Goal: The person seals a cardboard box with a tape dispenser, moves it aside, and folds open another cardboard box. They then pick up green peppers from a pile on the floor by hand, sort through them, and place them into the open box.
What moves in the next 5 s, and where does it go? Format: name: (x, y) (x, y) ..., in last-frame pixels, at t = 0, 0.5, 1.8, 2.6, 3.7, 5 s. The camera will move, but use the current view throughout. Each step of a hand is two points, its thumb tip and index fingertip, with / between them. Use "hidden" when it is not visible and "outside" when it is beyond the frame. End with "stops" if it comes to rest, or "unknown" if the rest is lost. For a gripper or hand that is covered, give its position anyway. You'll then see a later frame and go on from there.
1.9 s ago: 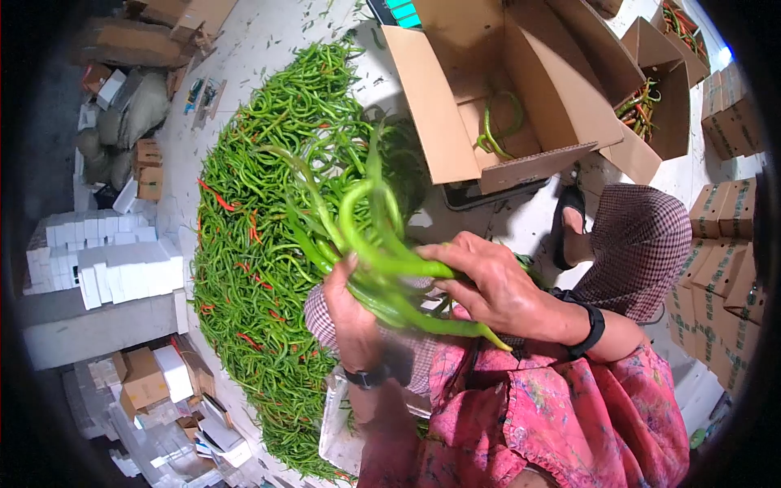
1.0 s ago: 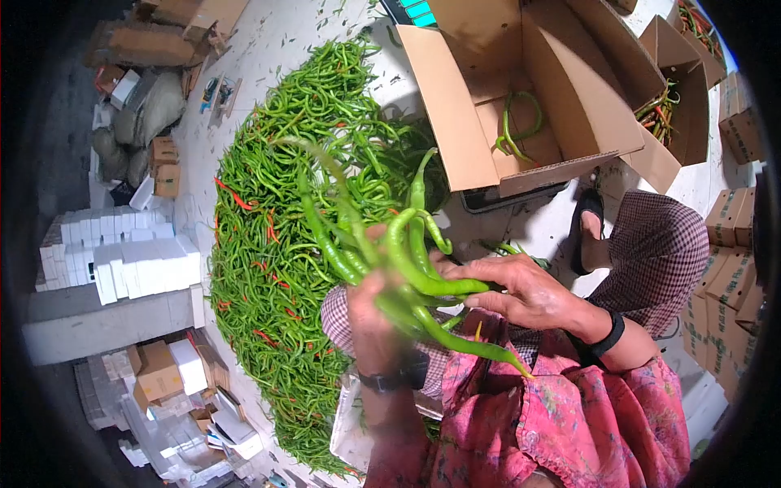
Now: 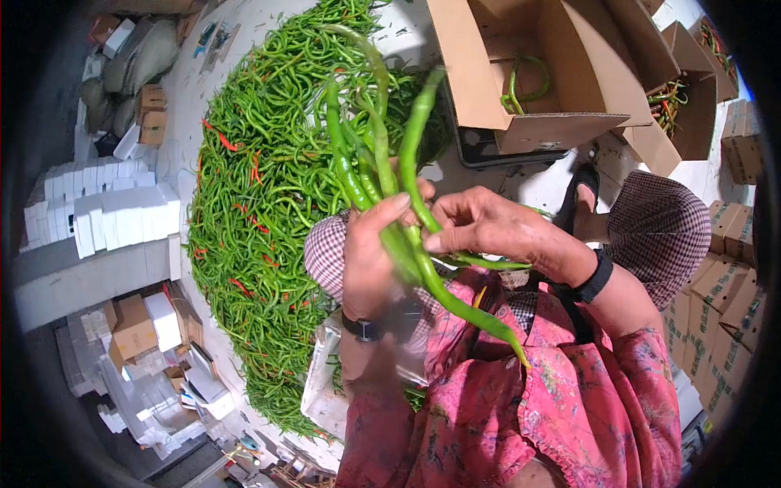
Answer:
bunch of long green peppers: (384, 207) (364, 218) (364, 208) (362, 216) (359, 198) (384, 195)
slender green pepper: (411, 177) (513, 298) (584, 175) outside hidden hidden
thick green pepper: (445, 299) (432, 238) (423, 206) (453, 249) (488, 224) (520, 98)
left hand: (401, 198)/(402, 163) (330, 179)/(336, 153) (330, 179)/(333, 155) (339, 190)/(340, 155) (375, 189)/(376, 150) (405, 181)/(398, 140)
right hand: (429, 238)/(427, 243) (493, 260)/(495, 244) (572, 190)/(547, 188) (590, 41)/(579, 9) (467, 202)/(469, 198) (436, 220)/(433, 228)

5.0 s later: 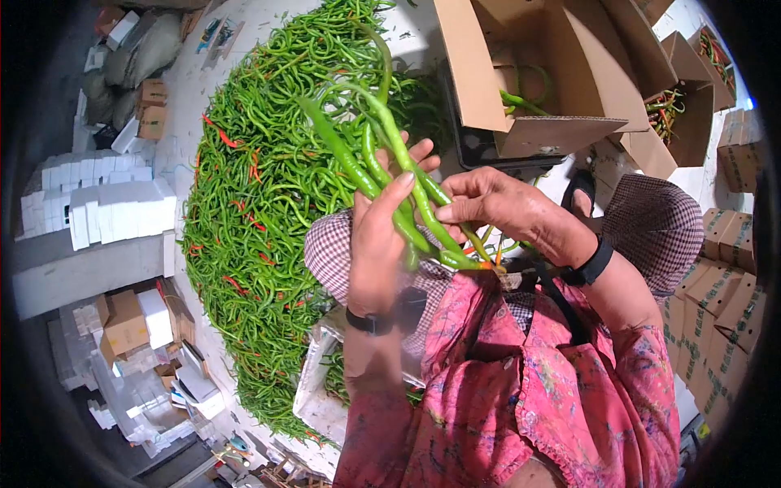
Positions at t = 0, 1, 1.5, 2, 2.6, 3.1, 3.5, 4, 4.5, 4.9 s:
bunch of long green peppers: (388, 189) (402, 183) (408, 178) (388, 174) (422, 157) (458, 154) (449, 166) (388, 191) (454, 151) (475, 183)
pair of green peppers: (427, 189) (471, 159) (453, 187) (547, 61) hidden hidden hidden hidden hidden hidden
wavy green pepper: (372, 134) (387, 139) (407, 147) (392, 129) (448, 132) (482, 128) (475, 133) (547, 135) hidden hidden
left hand: (410, 175)/(404, 137) (425, 180)/(420, 163) (435, 184)/(431, 175) (409, 173)/(424, 157) (463, 213)/(461, 190) (478, 224)/(479, 195) (482, 211)/(483, 186) (395, 167)/(412, 141) (479, 200)/(464, 143) (421, 211)/(418, 175)
right hand: (439, 215)/(436, 224) (482, 179)/(466, 180) (465, 216)/(461, 208) (543, 68)/(524, 72) (483, 107)/(462, 103) (508, 96)/(480, 100) (493, 109)/(468, 110) (548, 141)/(530, 138) (478, 197)/(479, 197) (505, 219)/(506, 203)

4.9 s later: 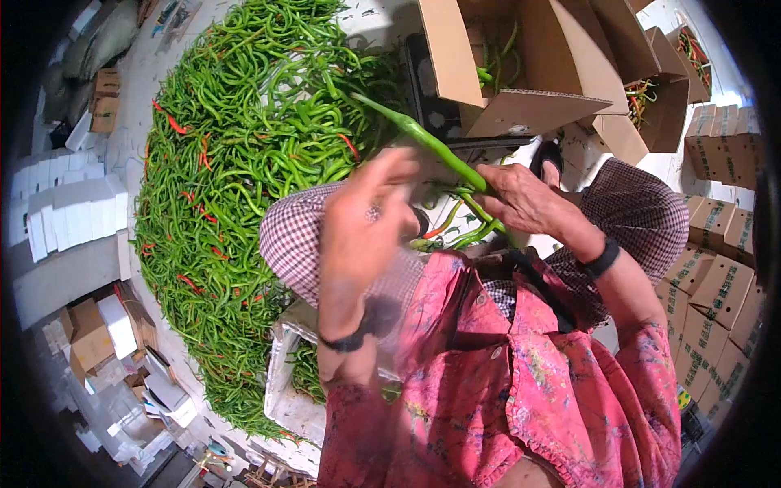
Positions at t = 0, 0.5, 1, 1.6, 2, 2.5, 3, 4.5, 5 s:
small bunch of green peppers: (476, 217) (480, 204) (474, 205) (359, 249) (272, 371) hidden hidden hidden hidden
left hand: (398, 191)/(394, 149) (250, 192)/(234, 181) (266, 218)/(253, 202) (511, 236)/(542, 165) (276, 408)/(255, 395) (279, 274)/(268, 255) (307, 171)/(279, 175) (284, 381)/(281, 376) (316, 158)/(309, 164)
right hand: (485, 199)/(485, 183) (496, 212)/(486, 185) (493, 209)/(487, 198) (540, 238)/(528, 200) (472, 340)/(470, 315) (465, 252)/(454, 234) (455, 215)/(455, 206) (429, 212)/(428, 205) (445, 196)/(445, 190)

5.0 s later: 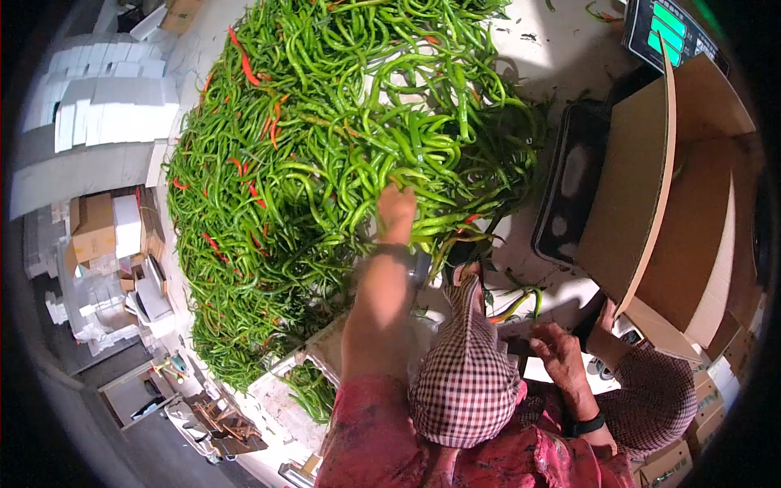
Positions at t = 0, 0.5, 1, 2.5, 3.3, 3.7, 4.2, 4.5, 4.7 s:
handful of green peppers: hidden hidden hidden (419, 250) (352, 236) (351, 347) outside outside outside
pair of red-green peppers: hidden hidden hidden hidden (346, 170) (362, 240) (532, 426) (509, 454) (507, 455)
left hand: (408, 189)/(396, 189) (367, 144)/(364, 142) (411, 153)/(410, 149) (437, 253)/(435, 239) (367, 212)/(371, 194) (379, 337)/(402, 274) outside/(543, 458) outside/(474, 462) outside/(435, 481)
right hand: (535, 343)/(537, 332) (529, 339)/(531, 328) (532, 337)/(533, 326) (529, 339)/(530, 327) (545, 334)/(544, 322) (585, 393)/(571, 366) outside outside outside

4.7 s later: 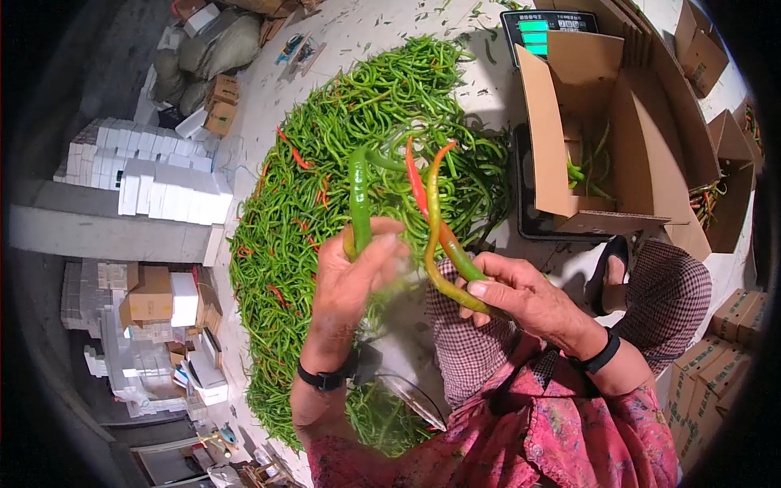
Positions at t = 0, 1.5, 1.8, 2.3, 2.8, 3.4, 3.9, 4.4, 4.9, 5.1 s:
handful of green peppers: (359, 207) (352, 332) hidden hidden hidden hidden hidden hidden hidden hidden
pair of red-green peppers: (439, 232) (465, 263) (529, 211) (607, 152) (623, 108) (581, 130) hidden hidden hidden hidden
left hand: (391, 241)/(398, 228) (345, 359)/(350, 356) (369, 426)/(367, 412) (413, 345)/(413, 328) (423, 327)/(416, 324) (430, 290)/(433, 287) (448, 209)/(447, 184) (437, 190)/(446, 167) (431, 191)/(438, 178) (417, 185)/(415, 165)
right hand: (474, 284)/(458, 287) (490, 314)/(475, 273) (545, 255)/(527, 219) (616, 204)/(598, 166) (630, 158)/(624, 131) (618, 128)/(614, 118) (547, 293)/(541, 295) (544, 263)/(540, 266) (541, 257)/(537, 263) (537, 260)/(532, 263)

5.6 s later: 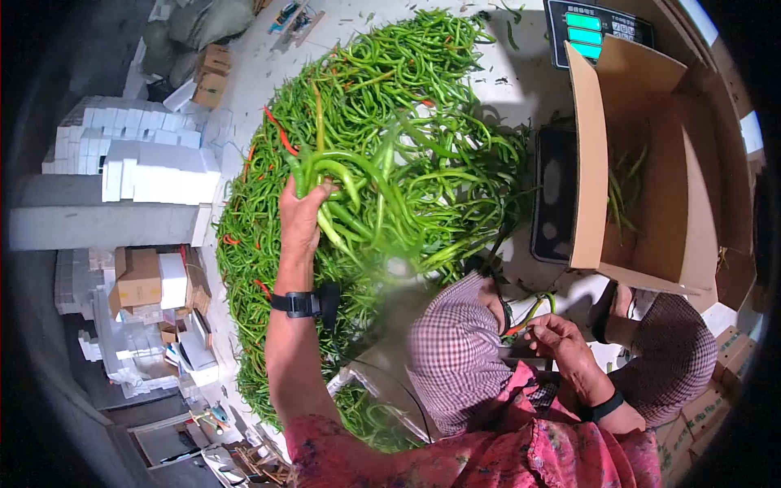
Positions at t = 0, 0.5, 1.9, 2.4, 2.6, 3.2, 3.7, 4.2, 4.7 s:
bunch of curly green peppers: (342, 195) (327, 255) (457, 348) (481, 335) (493, 339) (486, 353) (480, 389) (470, 384) (479, 387)
pale green pepper: (384, 171) (402, 218) (690, 265) hidden hidden hidden hidden hidden hidden
long curved green pepper: (364, 168) (365, 214) (509, 319) (522, 311) (541, 292) (708, 221) hidden hidden hidden
bent green pepper: hidden hidden hidden hidden (552, 337) (564, 339) (571, 352) (583, 348) (622, 353)
left hand: (328, 186)/(322, 168) (317, 246)/(309, 216) (447, 344)/(455, 302) (492, 344)/(490, 302) (508, 353)/(504, 289) (495, 358)/(501, 292) (467, 387)/(486, 347) (460, 374)/(477, 337) (486, 379)/(499, 349)
right hand: (538, 328)/(531, 328) (549, 330)/(538, 324) (694, 280)/(681, 252) (533, 356)/(556, 334) (557, 340)/(573, 324) (723, 224)/(700, 201) (564, 369)/(550, 356) (565, 357)/(557, 350) (586, 386)/(587, 360)

